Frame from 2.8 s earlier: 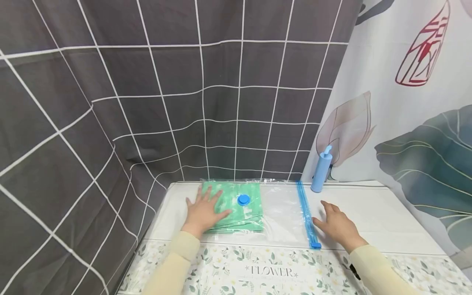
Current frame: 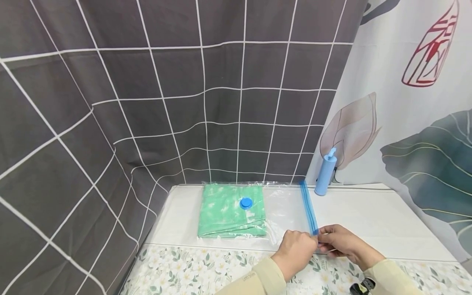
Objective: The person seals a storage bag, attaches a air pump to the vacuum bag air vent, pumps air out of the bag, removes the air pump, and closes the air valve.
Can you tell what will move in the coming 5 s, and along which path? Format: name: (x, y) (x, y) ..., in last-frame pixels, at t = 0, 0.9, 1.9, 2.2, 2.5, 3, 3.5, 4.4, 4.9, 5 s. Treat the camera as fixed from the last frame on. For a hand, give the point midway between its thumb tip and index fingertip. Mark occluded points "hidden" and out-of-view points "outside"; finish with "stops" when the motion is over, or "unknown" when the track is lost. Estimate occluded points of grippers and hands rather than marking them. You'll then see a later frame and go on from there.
blue zipper slider clip: hidden (317, 234) (311, 219) (312, 216) (311, 211) (310, 205) (308, 196) (302, 180) stops
left hand: (315, 244) (317, 244) (311, 245) (312, 246) (312, 246) (312, 248) (311, 248) (311, 250) stops
right hand: (319, 240) (319, 230) (314, 223) (315, 218) (314, 213) (313, 208) (312, 199) (310, 185) (308, 178) (308, 178)

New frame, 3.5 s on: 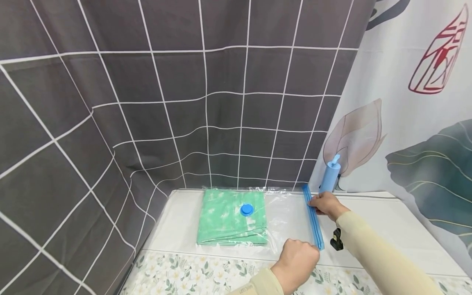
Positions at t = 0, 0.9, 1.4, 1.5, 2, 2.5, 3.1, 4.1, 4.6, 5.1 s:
blue zipper slider clip: (310, 203) (304, 186) (305, 183) (305, 183) (308, 188) (307, 197) stops
right hand: (314, 206) (312, 191) (311, 184) (311, 184) (312, 189) (284, 203) (250, 207) stops

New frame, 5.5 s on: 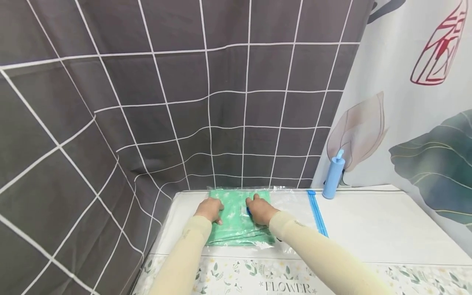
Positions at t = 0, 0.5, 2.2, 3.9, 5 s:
round blue valve cap: (250, 210) (250, 209) hidden hidden (332, 214)

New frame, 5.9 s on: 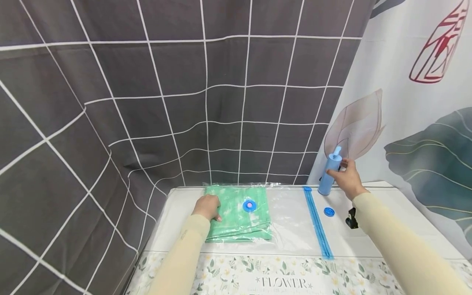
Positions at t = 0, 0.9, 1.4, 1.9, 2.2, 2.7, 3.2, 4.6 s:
light blue hand air pump: (330, 173) (329, 173) (300, 170) (257, 182) (252, 184) stops
left hand: (223, 217) (224, 211) (223, 211) (224, 212) (224, 211) (226, 210) (256, 186) (258, 183)
right hand: (342, 165) (338, 170) (305, 167) (263, 178) (257, 180) (253, 181) (253, 170) (255, 176)

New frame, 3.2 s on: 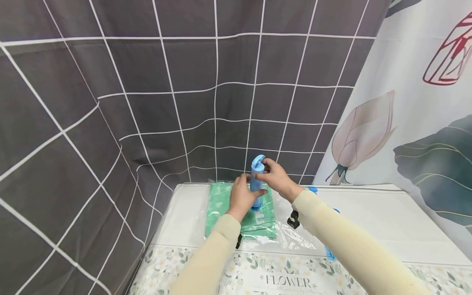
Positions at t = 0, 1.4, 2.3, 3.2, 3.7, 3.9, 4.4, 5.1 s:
left hand: (262, 184) (264, 182) (264, 183) (264, 181) (264, 182) (263, 181) (263, 181) (243, 204)

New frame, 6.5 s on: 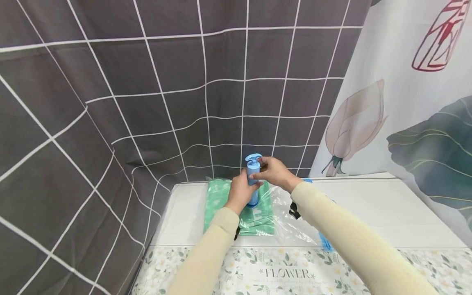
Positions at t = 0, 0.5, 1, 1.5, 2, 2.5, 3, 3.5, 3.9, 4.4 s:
right hand: (256, 168) (256, 159) (257, 145) (260, 115) (257, 158) (257, 150) (260, 117) (257, 145) (256, 159) (260, 125)

